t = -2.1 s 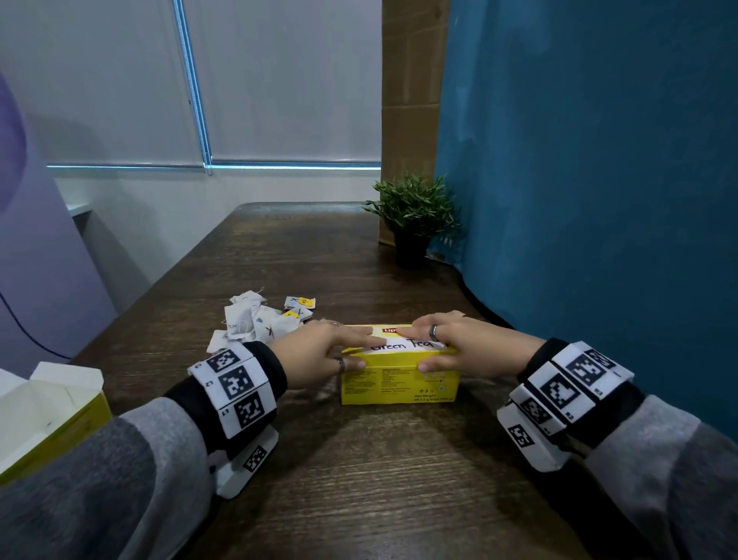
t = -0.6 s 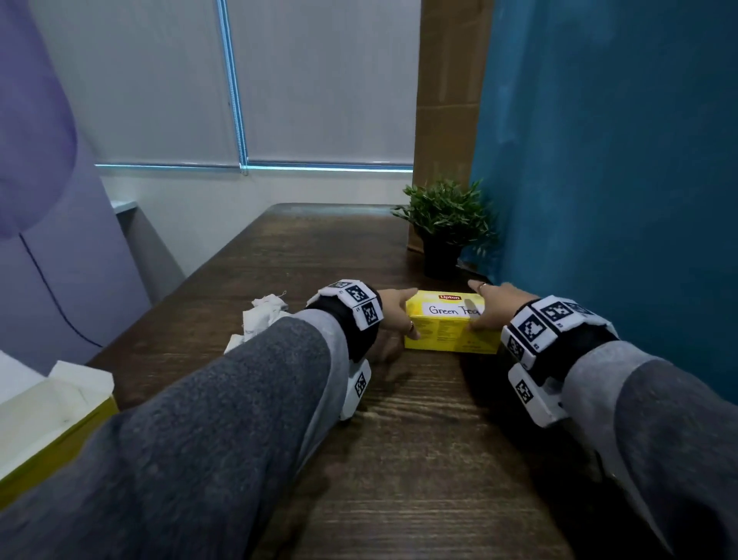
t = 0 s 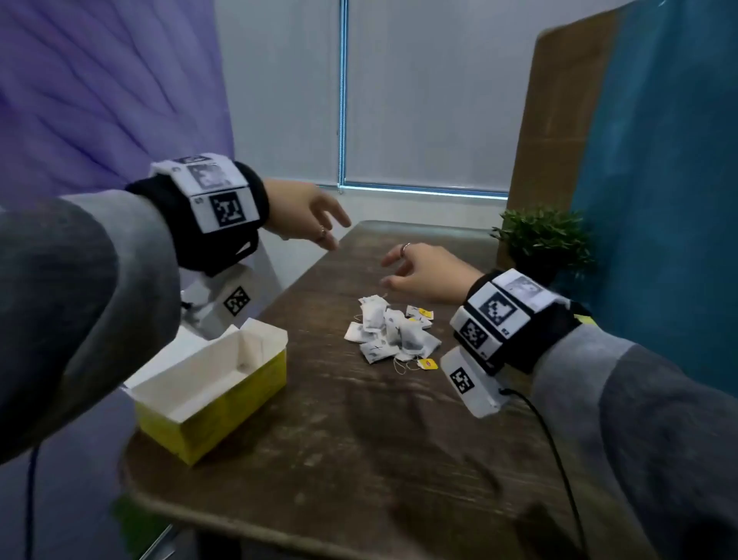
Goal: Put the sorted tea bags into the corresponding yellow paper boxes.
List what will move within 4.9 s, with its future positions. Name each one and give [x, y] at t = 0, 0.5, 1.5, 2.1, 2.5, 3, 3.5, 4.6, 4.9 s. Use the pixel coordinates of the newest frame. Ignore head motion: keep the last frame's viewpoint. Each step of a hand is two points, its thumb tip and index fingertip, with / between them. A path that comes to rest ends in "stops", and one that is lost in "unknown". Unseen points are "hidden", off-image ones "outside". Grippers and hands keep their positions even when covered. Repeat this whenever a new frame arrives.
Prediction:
yellow Black Tea box: [211, 390] [219, 395] [506, 369] [515, 381] [519, 384] [520, 372] [513, 375] [517, 392] [511, 392]
first bunch of white tea bags: hidden hidden hidden hidden hidden [423, 338] [405, 345] [536, 337] [525, 383]
left hand: [343, 246]/[353, 225] [186, 339]/[205, 293] [444, 285]/[452, 281] [457, 332]/[467, 301] [457, 347]/[477, 340] [436, 285]/[444, 285] [415, 342]/[400, 314] [542, 329]/[529, 314] [534, 374]/[525, 355]
right hand: [380, 280]/[382, 263] [269, 348]/[287, 334] [520, 312]/[520, 331] [553, 347]/[553, 340] [548, 353]/[567, 350] [558, 322]/[549, 321] [548, 332]/[539, 324] [544, 344]/[537, 338] [541, 340]/[531, 333]

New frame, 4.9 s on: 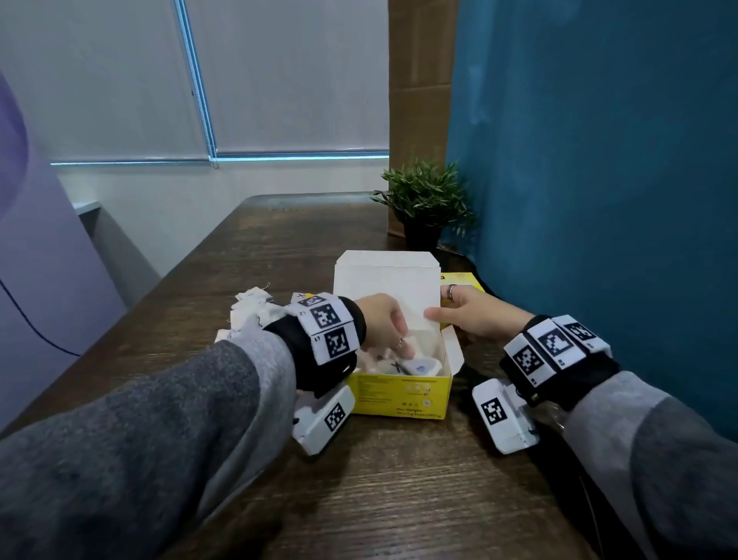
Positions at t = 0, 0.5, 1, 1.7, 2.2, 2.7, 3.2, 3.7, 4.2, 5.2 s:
yellow Black Tea box: [398, 375] [388, 369] [395, 368] [392, 370] [391, 368] [399, 381] [385, 380] [380, 376] [381, 375] [378, 380]
second bunch of white tea bags: hidden [254, 331] [259, 326] [254, 337] [249, 306] [392, 343] [383, 357] [351, 360] [333, 325] [369, 350]
left hand: [416, 352]/[405, 334] [271, 278]/[280, 279] [263, 358]/[241, 303] [248, 360]/[247, 329] [269, 309]/[252, 308] [403, 314]/[405, 312] [391, 338]/[374, 337] [352, 346]/[353, 340] [321, 294]/[341, 306] [373, 346]/[389, 322]
right hand: [421, 312]/[412, 305] [430, 320]/[434, 323] [425, 318]/[419, 313] [422, 319]/[416, 318] [421, 317]/[419, 319] [420, 320]/[415, 318] [417, 320]/[415, 317] [421, 322]/[415, 318] [418, 320]/[412, 314] [417, 321]/[418, 322]

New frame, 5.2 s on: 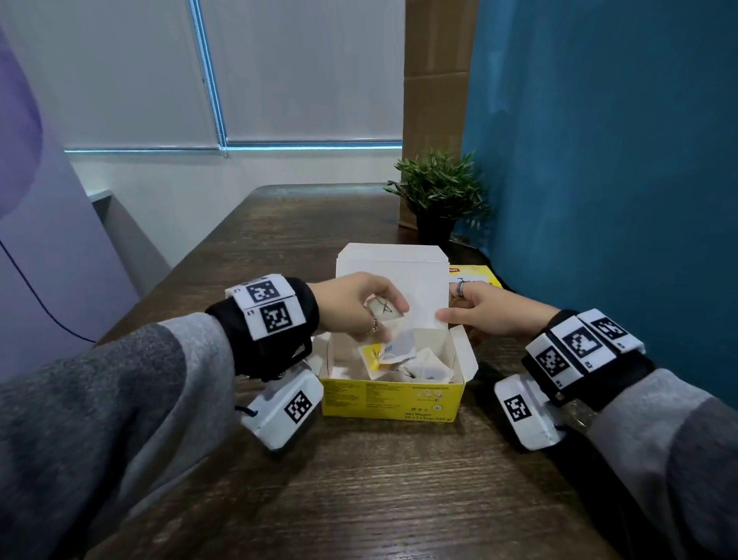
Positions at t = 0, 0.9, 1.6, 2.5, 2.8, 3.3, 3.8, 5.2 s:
yellow Black Tea box: [392, 372] [393, 370] [423, 369] [421, 372] [419, 374] [407, 378] [407, 379] [410, 371]
second bunch of white tea bags: [387, 341] [377, 374] stops
third bunch of white tea bags: hidden hidden [270, 363] [320, 327] [312, 310] [396, 301] [426, 365] [427, 361]
left hand: [389, 338]/[406, 313] [354, 353]/[378, 345] [268, 384]/[269, 355] [316, 323]/[320, 320] [301, 306]/[315, 298] [394, 297]/[412, 268] [433, 337]/[434, 341] [312, 289]/[296, 293]
right hand: [433, 313]/[433, 314] [432, 314]/[426, 310] [447, 313]/[443, 313] [445, 312]/[437, 311] [443, 312]/[435, 312] [443, 318]/[443, 318] [443, 321]/[438, 313] [425, 307]/[418, 311]

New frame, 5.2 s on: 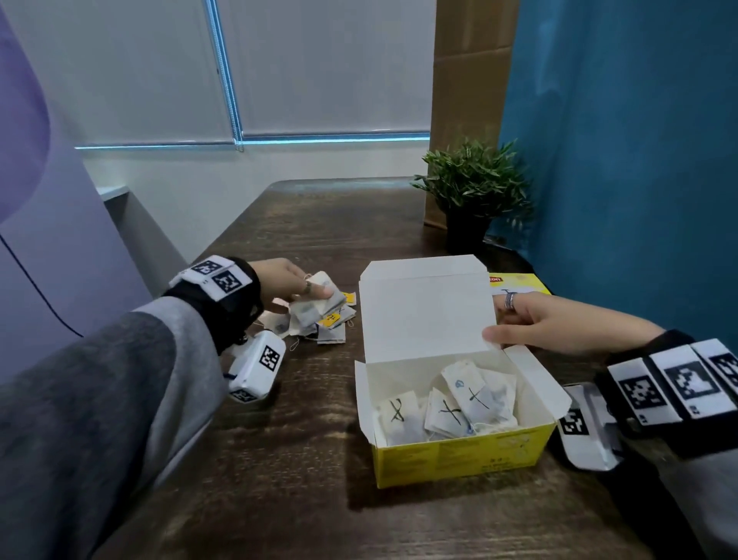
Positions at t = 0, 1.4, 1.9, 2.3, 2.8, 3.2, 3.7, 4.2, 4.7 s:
fourth bunch of white tea bags: [316, 307] [483, 381] [451, 385] [459, 401] stops
fifth bunch of white tea bags: [272, 323] [272, 323] [272, 323] [272, 323] [291, 326] [292, 329] [298, 327] [291, 330] [311, 323]
left hand: [331, 302]/[314, 307] [495, 362]/[499, 345] [434, 331]/[448, 326] [395, 333]/[410, 322] [306, 318]/[273, 300] [282, 337]/[277, 320] [289, 319]/[294, 312] [289, 324]/[285, 323] [315, 302]/[317, 292]
right hand: [473, 334]/[459, 333] [480, 332]/[491, 338] [482, 333]/[476, 335] [485, 334]/[506, 341] [476, 335]/[469, 336] [476, 333]/[477, 337] [482, 333]/[486, 342] [478, 334]/[471, 338] [478, 333]/[468, 336]

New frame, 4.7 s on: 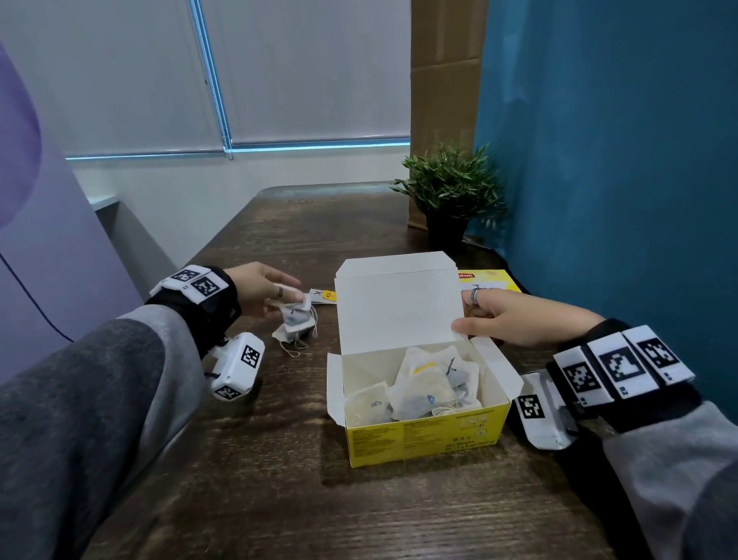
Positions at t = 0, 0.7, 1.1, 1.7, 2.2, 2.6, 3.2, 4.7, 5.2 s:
yellow Black Tea box: [420, 393] [421, 393] [421, 397] [411, 391] [393, 392] [384, 393] [395, 389] stops
fifth bunch of white tea bags: [295, 320] [303, 281] [379, 385] [357, 390] stops
sixth bunch of white tea bags: [271, 295] [271, 295] [271, 295] [271, 295] [271, 295] [271, 295] [270, 294] [303, 307] [317, 249]
left hand: [299, 300]/[301, 292] [325, 285]/[315, 257] [389, 379]/[394, 354] [398, 371]/[406, 348] [368, 346]/[376, 337] [247, 274]/[254, 270] [274, 305]/[266, 293] [299, 307]/[304, 300] [329, 233]/[341, 219]
right hand: [447, 323]/[439, 327] [447, 324]/[438, 325] [449, 324]/[439, 324] [448, 324]/[439, 322] [434, 328]/[429, 326] [416, 328]/[407, 323] [431, 324]/[426, 331] [433, 324]/[428, 325] [427, 326]/[435, 328]

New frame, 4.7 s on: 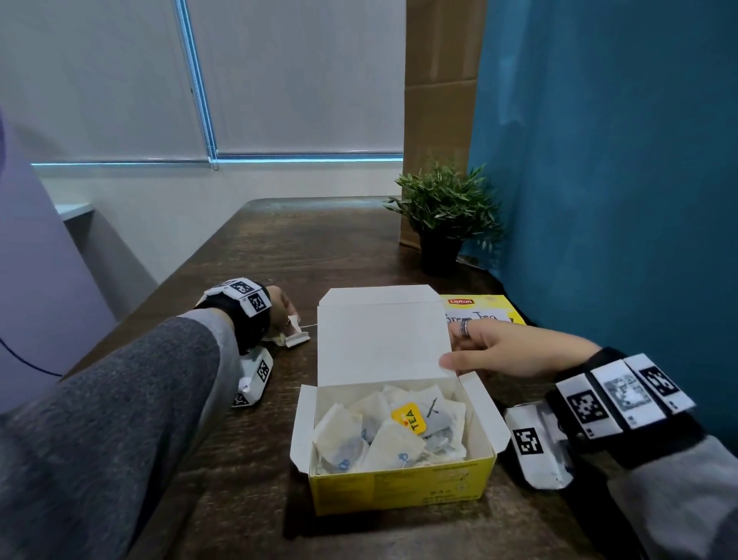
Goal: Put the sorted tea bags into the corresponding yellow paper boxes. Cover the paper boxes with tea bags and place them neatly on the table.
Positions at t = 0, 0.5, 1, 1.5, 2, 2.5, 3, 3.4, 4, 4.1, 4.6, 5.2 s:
yellow Black Tea box: [397, 436] [397, 439] [403, 451] [383, 444] [384, 445] [364, 419] [353, 415] [349, 438] stops
sixth bunch of white tea bags: [292, 334] [311, 279] [435, 434] [366, 419] [366, 419] [366, 419] [366, 419] [366, 419] hidden hidden hidden hidden
left hand: [287, 333]/[292, 325] [323, 260]/[338, 245] [423, 429]/[464, 401] [371, 399]/[399, 369] [330, 363]/[338, 354] [297, 390]/[287, 381] [291, 408]/[270, 314] [280, 416]/[333, 369] [302, 433]/[333, 383] [300, 437]/[331, 382] [298, 436]/[321, 377] [288, 476]/[319, 392]
right hand: [434, 359]/[428, 357] [430, 364]/[437, 363] [432, 363]/[457, 367] [433, 366]/[443, 373] [451, 335]/[451, 336] [412, 376]/[415, 363] [403, 386]/[401, 322] [386, 413]/[370, 361] [391, 431]/[368, 371] [392, 436]/[366, 378] [395, 427]/[369, 370] [397, 448]/[371, 385]

